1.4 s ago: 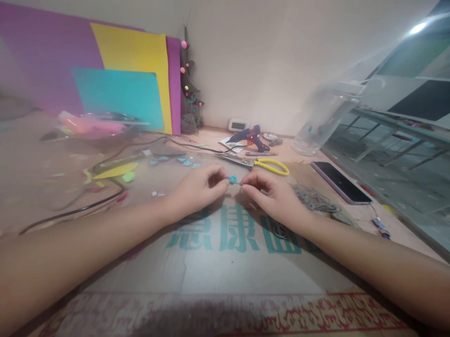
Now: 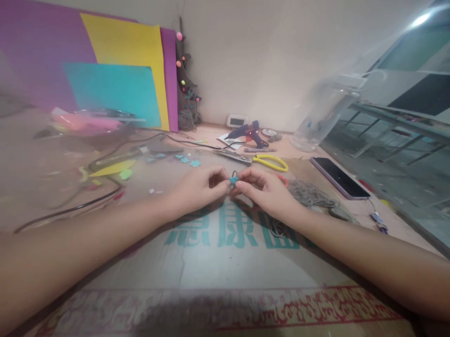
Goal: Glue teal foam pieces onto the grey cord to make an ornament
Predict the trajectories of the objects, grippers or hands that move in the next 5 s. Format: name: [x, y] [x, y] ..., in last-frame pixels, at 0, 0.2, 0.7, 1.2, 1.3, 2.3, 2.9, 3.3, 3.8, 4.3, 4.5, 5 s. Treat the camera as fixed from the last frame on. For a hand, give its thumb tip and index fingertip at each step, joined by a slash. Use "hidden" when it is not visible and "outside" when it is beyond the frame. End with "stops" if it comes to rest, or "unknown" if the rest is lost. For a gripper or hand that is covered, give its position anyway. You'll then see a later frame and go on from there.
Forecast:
left hand: [229, 184]/[226, 190] [229, 186]/[227, 190] [228, 183]/[226, 188] [229, 176]/[234, 176] [227, 176]/[239, 163] [233, 182]/[226, 187] [232, 178]/[228, 186] [232, 183]/[227, 187] [233, 184]/[229, 195] stops
right hand: [234, 184]/[236, 183] [233, 185]/[236, 186] [236, 182]/[238, 185] [238, 180]/[241, 189] [235, 186]/[238, 193] [240, 180]/[242, 188] [239, 182]/[240, 190] [240, 180]/[240, 191] [242, 177]/[244, 187] [242, 178]/[244, 188] stops

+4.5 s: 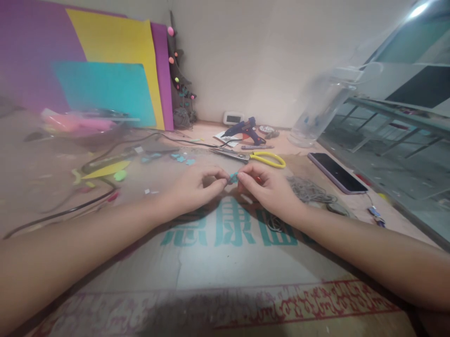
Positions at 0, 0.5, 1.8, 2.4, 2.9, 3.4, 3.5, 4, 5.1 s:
teal foam ornament on grey cord: [233, 178] [232, 181] [232, 182] [232, 181] [231, 181] [231, 186] [231, 188] [230, 175] [232, 178]
right hand: [238, 175]/[240, 186] [237, 178]/[238, 188] [235, 179]/[236, 189] stops

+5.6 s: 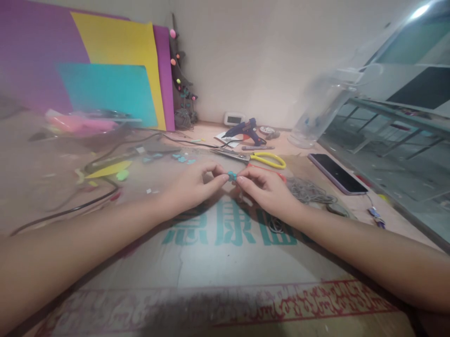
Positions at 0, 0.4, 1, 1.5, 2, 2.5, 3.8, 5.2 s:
left hand: [228, 177]/[223, 183] [226, 183]/[226, 184] [227, 185]/[223, 190] [226, 184]/[222, 190] [229, 187]/[222, 193] [228, 187]/[225, 189] [227, 178]/[222, 184] [227, 173]/[222, 182]
right hand: [237, 177]/[238, 190] [235, 179]/[236, 189] [235, 181]/[236, 190] [234, 182]/[233, 188] [234, 183]/[235, 190] [233, 187]/[234, 193] [232, 184]/[233, 189] [235, 181]/[235, 186]

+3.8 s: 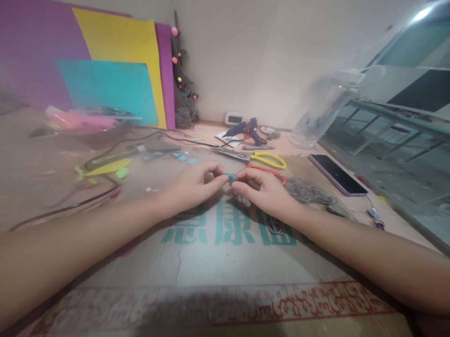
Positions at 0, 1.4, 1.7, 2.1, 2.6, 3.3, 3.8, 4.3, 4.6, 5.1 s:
teal foam ornament on grey cord: [231, 177] [230, 172] [229, 172] [229, 172] [229, 171] [225, 169] stops
dark blue hot glue gun: [246, 128] [246, 128] [246, 128] [246, 128] [252, 120] [276, 169] [268, 177] stops
left hand: [227, 178]/[222, 184] [228, 173]/[222, 182] [228, 173]/[222, 181] [227, 172]/[221, 181] [226, 172]/[221, 181] stops
right hand: [232, 184]/[233, 189] [235, 181]/[235, 186] [253, 164]/[251, 168] [253, 141]/[254, 129] [249, 133]/[253, 131] [266, 178]/[269, 181] [258, 185]/[264, 183] [258, 184]/[262, 181] [259, 185]/[262, 180] [258, 185]/[260, 178]

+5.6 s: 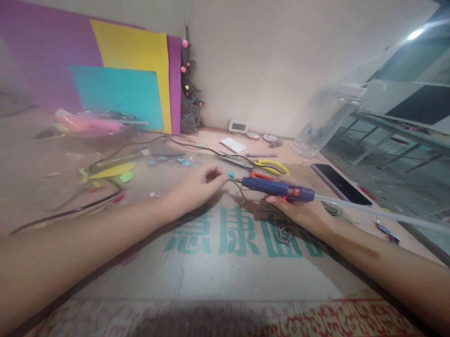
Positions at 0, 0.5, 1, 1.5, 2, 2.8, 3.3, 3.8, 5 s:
dark blue hot glue gun: [277, 189] [304, 137] [246, 133] stops
metal tweezers: hidden hidden hidden hidden hidden hidden hidden [125, 81] [261, 167]
right hand: [263, 193]/[266, 191] [294, 145]/[280, 158] [247, 139]/[247, 141] [263, 144]/[264, 139] [248, 141]/[240, 142] [130, 112]/[134, 105] unknown

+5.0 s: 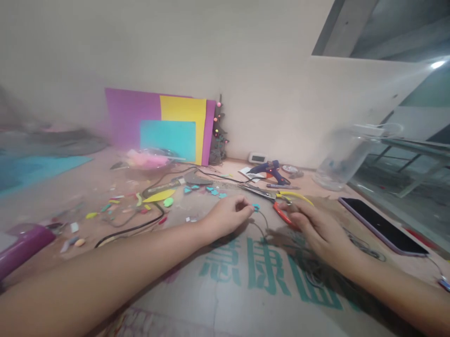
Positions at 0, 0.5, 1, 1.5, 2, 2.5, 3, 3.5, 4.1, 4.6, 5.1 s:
teal foam ornament on grey cord: [256, 207] [255, 208] [256, 208] [255, 207] [256, 208] [257, 207] [264, 218] [264, 220] [265, 222] [265, 221] [263, 216]
metal tweezers: [285, 202] [277, 210] [276, 212] [275, 215] [275, 216] [277, 217] [291, 214] [282, 217] [282, 217] [282, 217] [291, 218]
left hand: [254, 209]/[249, 215] [253, 209]/[249, 215] [252, 208]/[248, 215] [253, 208]/[247, 215] [253, 209]/[249, 216] [254, 207]/[249, 214] [261, 219]/[254, 224] [261, 221]/[255, 227] [262, 224]/[256, 230] [262, 222]/[256, 229] [261, 217]/[256, 223]
right hand: [293, 214]/[281, 216] [292, 217]/[276, 206] [289, 222]/[275, 211] [287, 223]/[275, 213] [288, 223]/[276, 214] [292, 227]/[278, 214] [274, 218]/[270, 219] [269, 223]/[268, 228] [267, 224]/[269, 232] [268, 224]/[270, 231] [274, 217]/[272, 222]

